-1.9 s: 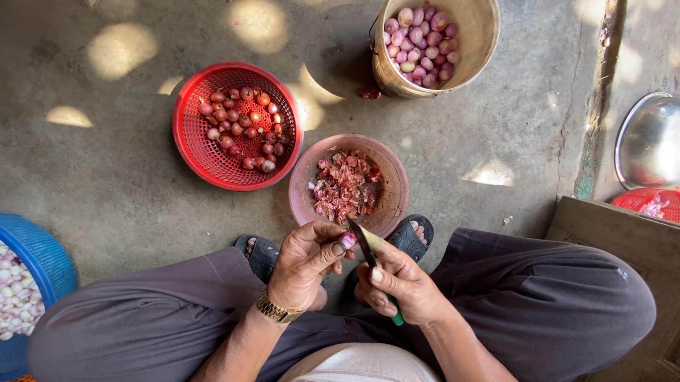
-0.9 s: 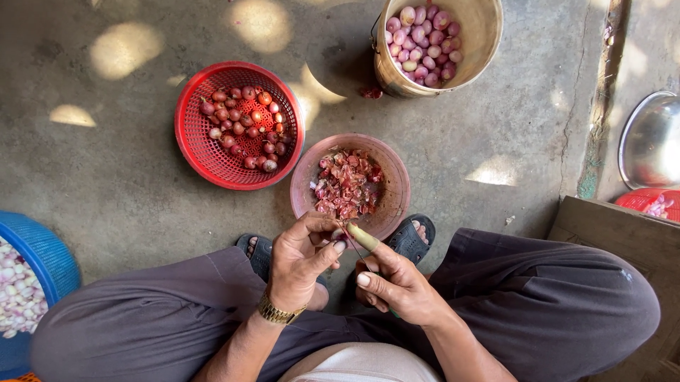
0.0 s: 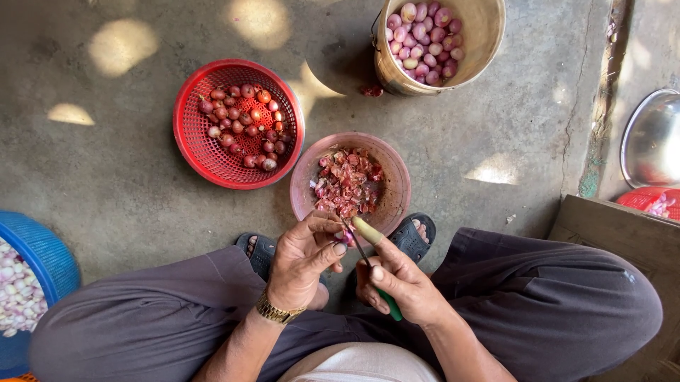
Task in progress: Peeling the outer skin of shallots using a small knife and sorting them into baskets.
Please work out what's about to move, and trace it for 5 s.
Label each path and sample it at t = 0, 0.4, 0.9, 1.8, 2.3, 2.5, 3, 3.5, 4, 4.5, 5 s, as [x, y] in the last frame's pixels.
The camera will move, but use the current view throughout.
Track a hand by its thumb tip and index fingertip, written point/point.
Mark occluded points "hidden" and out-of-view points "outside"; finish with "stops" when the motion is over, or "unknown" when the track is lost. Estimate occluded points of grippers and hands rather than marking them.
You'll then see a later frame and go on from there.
small knife with green handle: [372, 270] [370, 270] [375, 266] [377, 259] [384, 251] [375, 257] [384, 247] [383, 244] [371, 244] [373, 257] [359, 266]
small purple shallot: [343, 237] [340, 233] [342, 236] [338, 230] [345, 213] [350, 215] [354, 216] hidden hidden hidden hidden
small red shallot: [235, 149] [235, 149] [235, 149] [235, 149] [235, 149] [235, 149] [235, 149] [270, 168] [305, 189] [342, 210] [332, 226]
left hand: [343, 252]/[339, 231] [341, 249]/[328, 229] [338, 248]/[337, 228] [336, 243]/[333, 224] [340, 221]/[341, 206] [345, 230]/[340, 212] [347, 223]/[349, 209] [268, 100]/[262, 88] [245, 145]/[240, 140] [338, 225]/[339, 198] [330, 248]/[323, 216]
right hand: [372, 270]/[355, 221] [361, 274]/[351, 227] [371, 268]/[357, 232] [374, 258]/[364, 219] [379, 245]/[372, 205] [370, 258]/[364, 205] [378, 238]/[377, 199] [375, 235]/[376, 199] [361, 235]/[362, 194] [366, 256]/[357, 206] [355, 276]/[346, 225]

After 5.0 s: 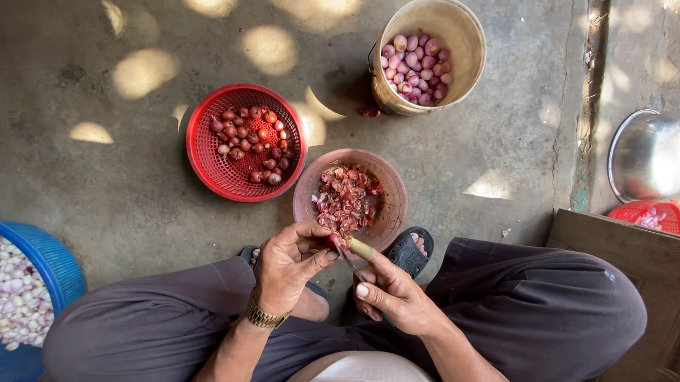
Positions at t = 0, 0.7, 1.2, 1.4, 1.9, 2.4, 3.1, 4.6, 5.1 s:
small knife with green handle: [361, 280] [366, 278] [373, 273] [378, 266] [364, 279] [375, 271] [369, 282] [374, 278] [376, 273]
small red shallot: [335, 241] [345, 252] [340, 247] [341, 241] [341, 250] [348, 251] [345, 250] [345, 251] [341, 243]
left hand: [333, 263]/[326, 232] [348, 262]/[338, 252] [342, 259]/[338, 239] [334, 254]/[338, 232] [343, 265]/[332, 245] [340, 258]/[343, 234] [343, 263]/[339, 240] [337, 258]/[341, 239] [339, 254]/[341, 227]
right hand: [357, 290]/[347, 241] [359, 280]/[349, 247] [367, 273]/[360, 244] [371, 264]/[368, 222] [358, 293]/[350, 245] [371, 273]/[364, 248] [367, 293]/[355, 235] [371, 283]/[355, 245] [371, 275]/[361, 234]

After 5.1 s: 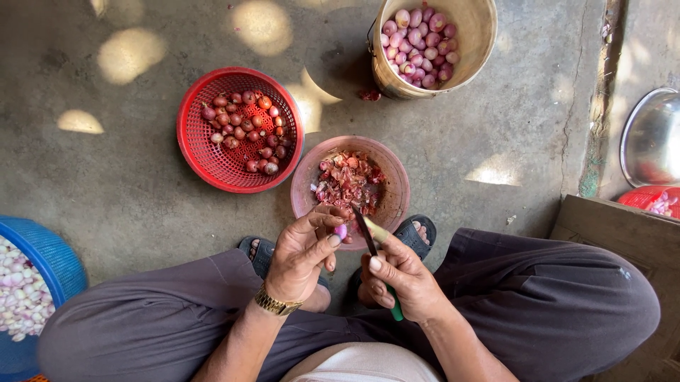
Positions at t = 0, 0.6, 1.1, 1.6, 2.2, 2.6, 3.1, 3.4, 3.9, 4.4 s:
small knife with green handle: [376, 261] [399, 239] [370, 234] [368, 251] [357, 266] [361, 265] [369, 263] [373, 257] [362, 263] [368, 263]
small red shallot: [340, 230] [447, 55] hidden hidden hidden hidden hidden hidden hidden hidden
reddish-brown shallot: [231, 142] hidden hidden [324, 207] [326, 234] [334, 241] [344, 237] [336, 232] [332, 227] [346, 238]
left hand: [338, 242]/[340, 214] [260, 87]/[253, 77] [251, 129]/[246, 122] [331, 221]/[337, 190] [333, 254]/[323, 225] [342, 254]/[330, 238] [348, 253]/[339, 228] [331, 235]/[329, 222] [338, 244]/[330, 218] [353, 252]/[346, 238]
right hand: [371, 263]/[361, 221] [395, 221]/[375, 221] [359, 242]/[354, 202] [365, 249]/[354, 208] [353, 276]/[342, 226] [357, 274]/[346, 232] [362, 264]/[353, 227] [367, 260]/[360, 224] [357, 276]/[351, 223] [363, 266]/[354, 230]

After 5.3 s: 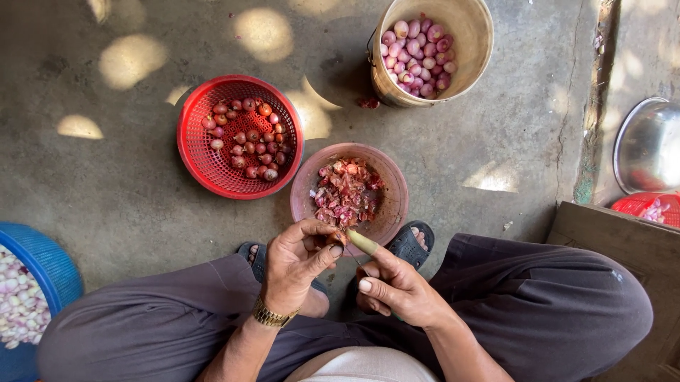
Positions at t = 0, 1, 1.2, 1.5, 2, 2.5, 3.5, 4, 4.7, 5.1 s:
right hand: [360, 284]/[350, 233] [357, 284]/[348, 235] [357, 277]/[346, 236] [368, 272]/[356, 236] [357, 282]/[346, 236] [370, 270]/[360, 233] [366, 273]/[351, 240] [360, 281]/[350, 229] [373, 262]/[358, 232] [373, 269]/[354, 237]

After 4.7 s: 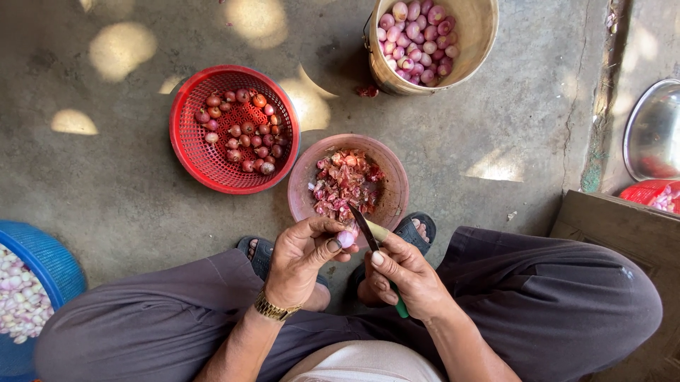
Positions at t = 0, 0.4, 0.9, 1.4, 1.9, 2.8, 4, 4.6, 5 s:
small knife with green handle: [378, 257] [376, 263] [379, 264] [381, 265] [378, 262] [372, 269] [384, 241] [369, 237] [365, 241]
reddish-brown shallot: [345, 239] [345, 239] [346, 238] [347, 237] [345, 236] [343, 240] [396, 118] hidden hidden
plump pinkish-red shallot: [202, 116] [202, 116] [202, 116] [202, 116] [202, 116] [202, 116] [202, 116] [246, 155] [279, 184]
left hand: [341, 245]/[343, 230] [343, 251]/[343, 224] [343, 250]/[341, 229] [341, 247]/[344, 227] [340, 250]/[343, 224] [339, 248]/[337, 229] [362, 134]/[364, 95] [224, 146]/[218, 127] [274, 132]/[276, 122]
right hand: [375, 256]/[361, 225] [375, 262]/[357, 230] [377, 263]/[356, 227] [381, 265]/[359, 225] [376, 259]/[363, 221] [368, 273]/[352, 223] [383, 227]/[373, 196] [355, 242]/[361, 191] [353, 238]/[348, 199]

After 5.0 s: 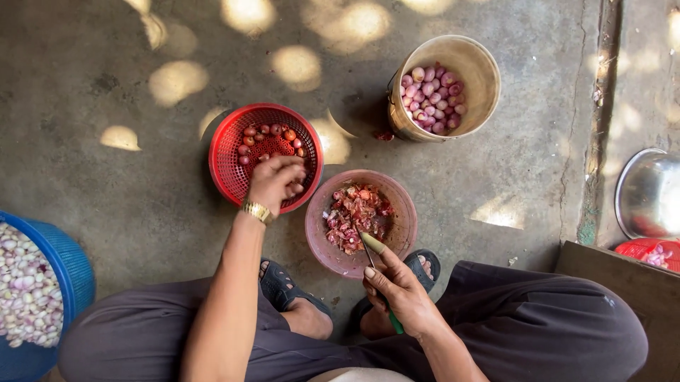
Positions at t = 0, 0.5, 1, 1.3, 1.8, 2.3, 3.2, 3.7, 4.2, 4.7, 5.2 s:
small knife with green handle: [377, 276] [367, 292] [367, 287] [370, 290] [371, 291] [385, 284] [372, 291] [384, 285] [378, 292] [384, 291] [377, 291]
plump pinkish-red shallot: [305, 215] [346, 257] [347, 263] [349, 262] [351, 262] [363, 262] [353, 263] stops
left hand: [298, 169]/[300, 161] [341, 277]/[339, 248] [352, 282]/[340, 264] [351, 280]/[343, 258] [352, 278]/[346, 255] [357, 279]/[356, 249] [354, 278]/[346, 256] [345, 268]/[350, 254] [354, 275]/[350, 255] stops
right hand: [367, 273]/[363, 236] [363, 304]/[355, 255] [364, 299]/[355, 258] [366, 304]/[358, 255] [366, 303]/[359, 254] [383, 287]/[373, 259] [367, 302]/[361, 257] [377, 283]/[372, 252] [376, 302]/[364, 253] [381, 295]/[365, 261] [369, 298]/[360, 259]

